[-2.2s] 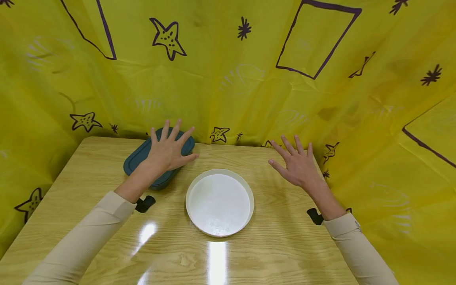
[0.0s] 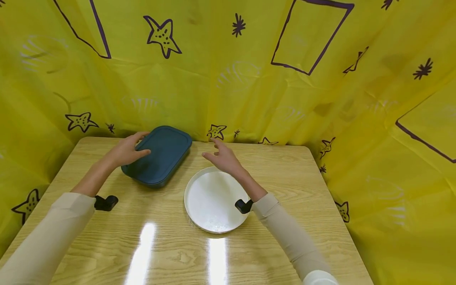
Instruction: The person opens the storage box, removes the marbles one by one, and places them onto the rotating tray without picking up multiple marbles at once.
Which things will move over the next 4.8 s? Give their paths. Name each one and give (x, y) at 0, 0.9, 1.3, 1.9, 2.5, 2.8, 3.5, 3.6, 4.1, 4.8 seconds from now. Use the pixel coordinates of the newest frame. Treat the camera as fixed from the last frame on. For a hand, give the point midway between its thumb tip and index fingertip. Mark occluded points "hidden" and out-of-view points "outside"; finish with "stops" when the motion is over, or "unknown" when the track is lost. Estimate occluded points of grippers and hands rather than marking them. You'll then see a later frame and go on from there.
dark teal box lid: (157, 155) (157, 155) (157, 155) (157, 155) (156, 156) (155, 157) (152, 159) (152, 160) (150, 163) (144, 174)
dark teal storage box: (159, 162) (159, 162) (158, 161) (158, 162) (157, 162) (156, 163) (153, 165) (153, 166) (151, 170) (144, 179)
left hand: (152, 142) (152, 142) (151, 143) (148, 147) (146, 148) (145, 149) (142, 150) (141, 151) (137, 156) (128, 167)
right hand: (210, 145) (184, 149) (182, 152) (181, 155) (181, 156) (181, 156) (179, 156) (180, 157) (179, 160) (174, 169)

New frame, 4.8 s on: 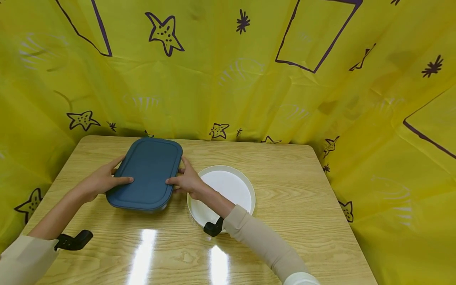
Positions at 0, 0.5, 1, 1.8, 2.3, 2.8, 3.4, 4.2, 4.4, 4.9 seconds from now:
dark teal box lid: (146, 173) (142, 184) (140, 196) (138, 208) stops
dark teal storage box: (147, 179) (143, 189) (140, 199) (139, 211) stops
left hand: (130, 167) (125, 179) (121, 190) (119, 204) (120, 206) (119, 207) (120, 207) (149, 246) (147, 246) (147, 257)
right hand: (177, 168) (175, 177) (173, 187) (171, 197) (171, 198) (169, 200) (165, 219) (166, 224) stops

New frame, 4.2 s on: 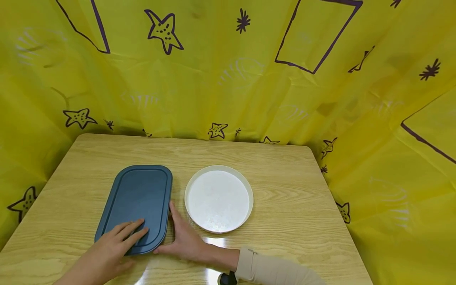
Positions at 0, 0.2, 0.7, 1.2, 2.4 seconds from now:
dark teal box lid: (135, 209) (135, 209) (135, 208) (136, 209) (129, 200)
left hand: (146, 246) (144, 246) (144, 258) (143, 259) (124, 235)

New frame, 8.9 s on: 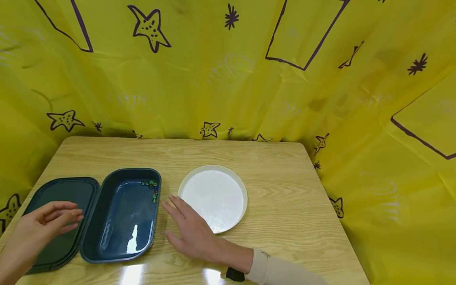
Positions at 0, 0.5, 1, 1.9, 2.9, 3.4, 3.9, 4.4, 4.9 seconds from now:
pale green glass marble: (143, 184) (143, 184) (143, 184) (143, 184) (143, 184) (143, 183) (144, 183) (142, 182) (142, 172)
left hand: (82, 210) (108, 195) (129, 191) (142, 183) (143, 181) (145, 182) (146, 183) (144, 183) (144, 172)
right hand: (167, 217) (181, 212) (203, 209) (225, 219) (230, 224) stops

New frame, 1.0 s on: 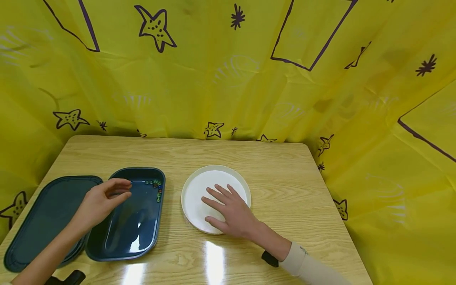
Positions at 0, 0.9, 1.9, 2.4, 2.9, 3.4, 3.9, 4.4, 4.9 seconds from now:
pale green glass marble: (147, 183) (147, 183) (147, 183) (148, 182) (148, 183) (146, 182) (147, 171) (175, 171) (196, 180)
left hand: (134, 190) (146, 182) (147, 180) (149, 182) (150, 182) (148, 182) (148, 171) (177, 172) (200, 182)
right hand: (207, 209) (228, 219) (234, 224) stops

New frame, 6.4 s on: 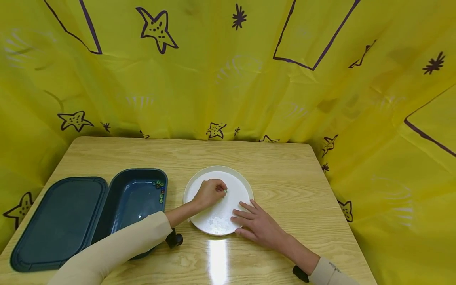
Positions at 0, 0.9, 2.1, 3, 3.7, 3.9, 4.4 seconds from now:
left hand: (229, 192) (230, 195) (187, 181) (154, 180) (155, 183) stops

